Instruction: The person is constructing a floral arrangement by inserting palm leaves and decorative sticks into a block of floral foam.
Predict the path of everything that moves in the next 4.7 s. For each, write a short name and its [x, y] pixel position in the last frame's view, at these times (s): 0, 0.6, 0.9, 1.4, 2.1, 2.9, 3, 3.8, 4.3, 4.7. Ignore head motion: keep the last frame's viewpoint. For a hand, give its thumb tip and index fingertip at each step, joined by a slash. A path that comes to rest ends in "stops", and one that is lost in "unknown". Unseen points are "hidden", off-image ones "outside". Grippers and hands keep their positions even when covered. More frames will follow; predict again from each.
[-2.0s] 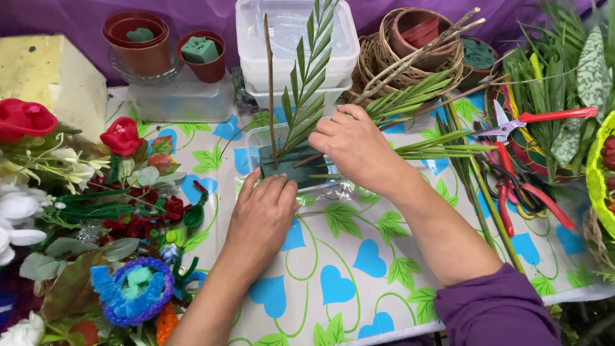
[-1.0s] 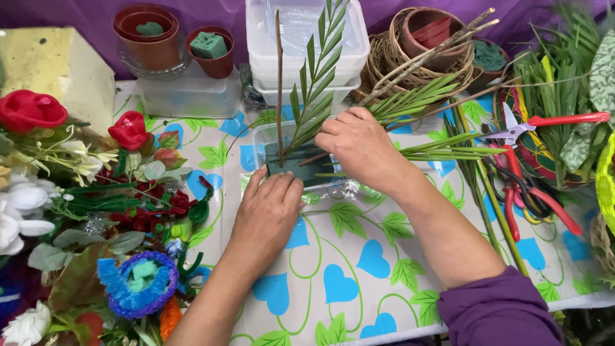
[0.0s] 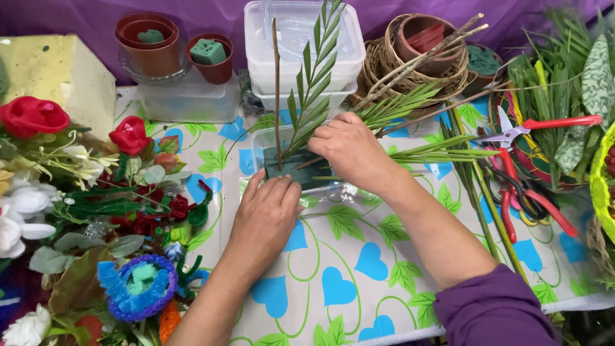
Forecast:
trimmed green palm leaf: [386, 111] [385, 114] [385, 114] [373, 116] [371, 113] [362, 117] stops
right hand: [316, 145]/[323, 152] [320, 147]/[324, 147] [325, 139]/[326, 142] [321, 137]/[319, 140] [333, 130]/[335, 129] [372, 122]/[375, 116] [371, 124]/[374, 117] [405, 109]/[406, 94] [412, 107]/[413, 95] [480, 79]/[478, 71]

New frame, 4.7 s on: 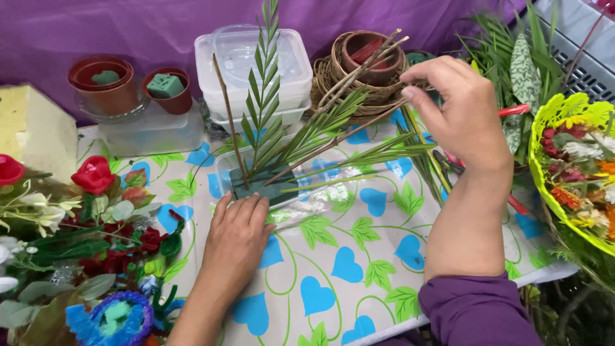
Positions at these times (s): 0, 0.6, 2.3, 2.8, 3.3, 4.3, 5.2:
right hand: [408, 87]/[405, 80] [551, 38]/[543, 36] unknown

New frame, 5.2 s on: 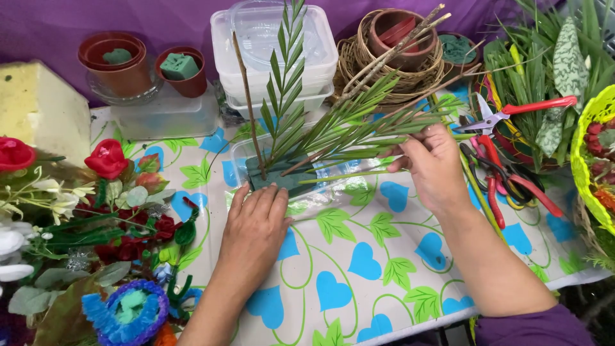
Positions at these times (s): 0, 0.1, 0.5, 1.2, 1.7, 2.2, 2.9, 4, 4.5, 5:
slender green palm leaf: [384, 134] [385, 133] [385, 130] [379, 129] [379, 126] [384, 126] [384, 121] [388, 120] [388, 120] [386, 125]
right hand: [398, 141]/[399, 130] [407, 143]/[397, 117] [407, 146]/[399, 114] [399, 125]/[391, 121] [389, 122]/[384, 125] [394, 122]/[393, 117] [399, 112]/[401, 121] [426, 98]/[439, 86] [426, 99]/[436, 85] [423, 107]/[428, 95]

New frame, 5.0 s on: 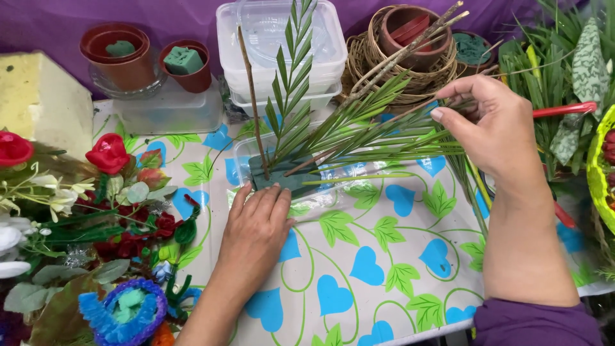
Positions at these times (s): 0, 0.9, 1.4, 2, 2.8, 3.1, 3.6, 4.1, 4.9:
slender green palm leaf: [396, 128] [394, 128] [387, 134] [379, 141] [371, 140] [376, 139] stops
right hand: [436, 110]/[441, 98] [433, 111]/[439, 95] [397, 135]/[406, 116] [393, 140]/[400, 137] [379, 136]/[385, 132] [428, 128]/[442, 110] [417, 157]/[426, 162] [420, 150]/[426, 145] [402, 150]/[407, 159]

